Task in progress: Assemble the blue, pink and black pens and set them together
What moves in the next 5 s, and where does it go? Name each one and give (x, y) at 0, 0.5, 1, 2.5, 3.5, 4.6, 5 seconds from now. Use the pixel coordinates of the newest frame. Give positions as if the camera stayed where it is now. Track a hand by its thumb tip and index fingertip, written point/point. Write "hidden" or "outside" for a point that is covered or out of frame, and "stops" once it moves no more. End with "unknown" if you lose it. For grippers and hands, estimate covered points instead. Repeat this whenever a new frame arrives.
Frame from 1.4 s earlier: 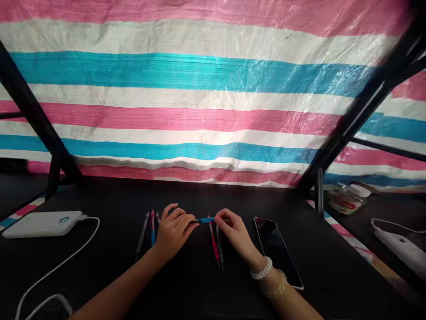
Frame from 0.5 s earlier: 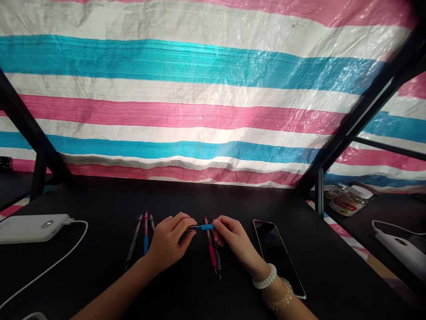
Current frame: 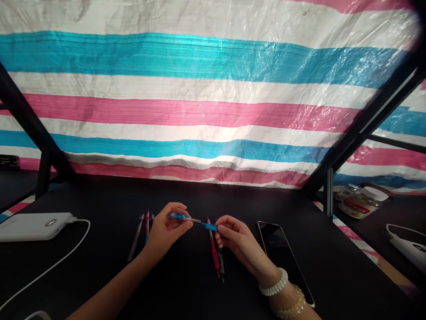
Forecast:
blue pen: (194, 221) (192, 217) (180, 210) (198, 218) (197, 221) stops
left hand: (192, 222)/(186, 210) (186, 212)/(180, 204) (181, 210)/(176, 207) (189, 219)/(184, 217) stops
right hand: (217, 226)/(216, 227) (214, 230)/(213, 229) (221, 225)/(220, 225) (229, 214)/(228, 216) (220, 223)/(224, 222) (219, 221)/(221, 218) (220, 222)/(218, 235)

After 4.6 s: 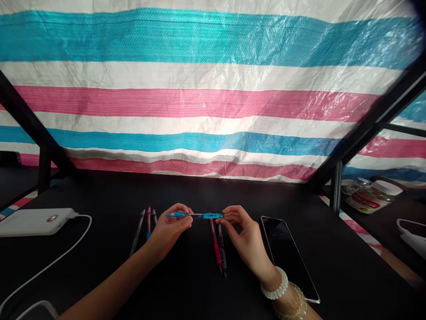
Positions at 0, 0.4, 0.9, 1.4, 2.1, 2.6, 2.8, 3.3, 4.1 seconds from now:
blue pen: (196, 215) (195, 216) (195, 216) (193, 220) (194, 220) (192, 220) (192, 220) (190, 223) (190, 233)
left hand: (193, 218)/(188, 215) (193, 217)/(188, 214) (192, 216)/(188, 212) (190, 218)/(187, 216) (194, 216)/(189, 217) (190, 217)/(188, 215) (190, 216)/(187, 214) (189, 211)/(180, 192) (191, 216)/(185, 200)
right hand: (221, 217)/(223, 214) (222, 218)/(220, 231) (218, 222)/(218, 228) (216, 228)/(223, 245) (217, 229)/(222, 242) (214, 231)/(224, 249) (212, 230)/(222, 250) (205, 239)/(210, 253) (211, 233)/(212, 247)

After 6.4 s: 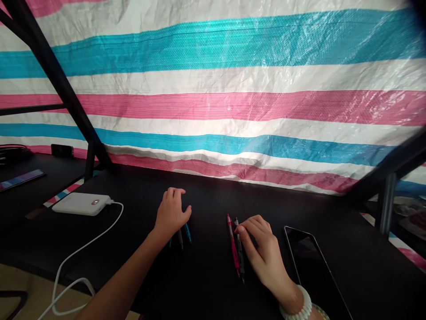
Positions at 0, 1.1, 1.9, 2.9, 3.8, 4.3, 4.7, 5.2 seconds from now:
pink pen: (233, 244) (223, 231) (219, 236) (233, 238) (230, 253) (224, 260) (226, 235) (225, 232)
left hand: (187, 205)/(186, 194) (222, 232)/(226, 227) (213, 234)/(213, 246) (230, 238)/(231, 243) (234, 249)/(220, 268) (227, 261)/(210, 271) (229, 238)/(227, 247) (222, 234)/(225, 235)
right hand: (240, 227)/(239, 239) (231, 235)/(228, 239) (236, 236)/(232, 242) (250, 214)/(255, 243) (238, 233)/(246, 263) (230, 246)/(250, 263) (240, 222)/(244, 228) (240, 224)/(244, 226)

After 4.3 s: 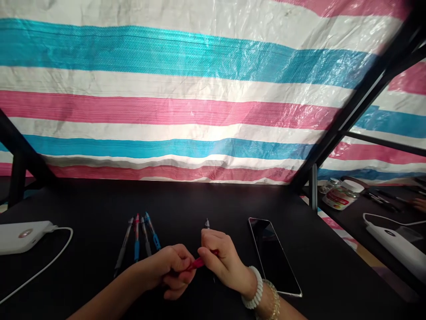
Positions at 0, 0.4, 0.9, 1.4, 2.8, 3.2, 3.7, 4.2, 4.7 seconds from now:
pink pen: (193, 265) (195, 238) (194, 236) (193, 235) (193, 235) (193, 234) (193, 233) (193, 230) (189, 226)
left hand: (197, 264)/(180, 280) (198, 241)/(198, 250) (193, 238)/(196, 239) (190, 238)/(194, 241) (191, 239)/(193, 239) (191, 239)/(194, 238) (191, 239)/(194, 237) (190, 236)/(194, 228) (187, 230)/(185, 227)
right hand: (197, 249)/(217, 261) (207, 223)/(212, 228) (208, 225)/(212, 226) (208, 228)/(207, 211) (210, 222)/(211, 224) (210, 223)/(210, 223) (212, 222)/(208, 215) (210, 219)/(211, 225) (211, 222)/(212, 219)

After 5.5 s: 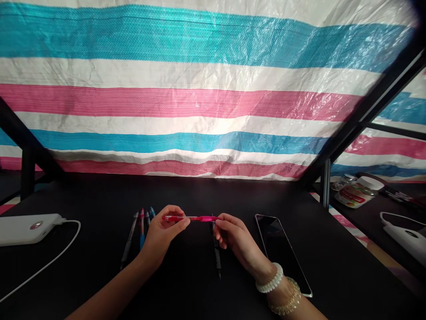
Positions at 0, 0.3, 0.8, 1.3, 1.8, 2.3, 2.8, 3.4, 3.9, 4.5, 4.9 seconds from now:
pink pen: (193, 219) (192, 221) (190, 216) (191, 213) (191, 217) (195, 213) (203, 206) (205, 213) (202, 217) (197, 222) (195, 219)
left hand: (190, 218)/(183, 215) (189, 218)/(183, 215) (180, 210)/(171, 200) (179, 211)/(171, 201) (181, 211)/(174, 201) (180, 212)/(174, 207) (181, 210)/(175, 217) (187, 216)/(182, 212) (191, 221)/(186, 218) (192, 227)/(193, 222) (190, 224)/(189, 218)
right hand: (215, 216)/(218, 230) (211, 219)/(215, 230) (212, 224)/(210, 224) (221, 214)/(219, 217) (213, 233)/(199, 221) (220, 228)/(209, 220) (222, 218)/(222, 217) (229, 208)/(228, 207) (227, 210)/(227, 210) (214, 220)/(216, 218) (219, 217)/(211, 211)

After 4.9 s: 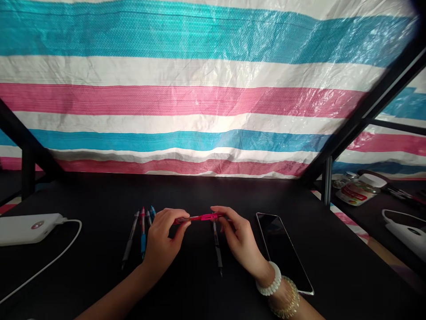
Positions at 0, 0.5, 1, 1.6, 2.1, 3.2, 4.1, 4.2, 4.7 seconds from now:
pink pen: (196, 218) (195, 220) (194, 218) (194, 221) (195, 223) (196, 225) (195, 231) (192, 225) (171, 235)
left hand: (191, 223)/(190, 217) (187, 222)/(191, 219) (183, 218)/(188, 218) (183, 219)/(187, 219) (183, 220)/(189, 226) (194, 228)/(201, 223) (186, 227)/(200, 230) (184, 222)/(197, 223) (165, 216)/(176, 223)
right hand: (220, 215)/(212, 210) (214, 220)/(214, 208) (214, 220)/(212, 215) (216, 221)/(216, 231) (216, 219)/(222, 236) (216, 223)/(210, 225) (214, 228)/(217, 244) (212, 228)/(212, 238) (219, 220)/(217, 230)

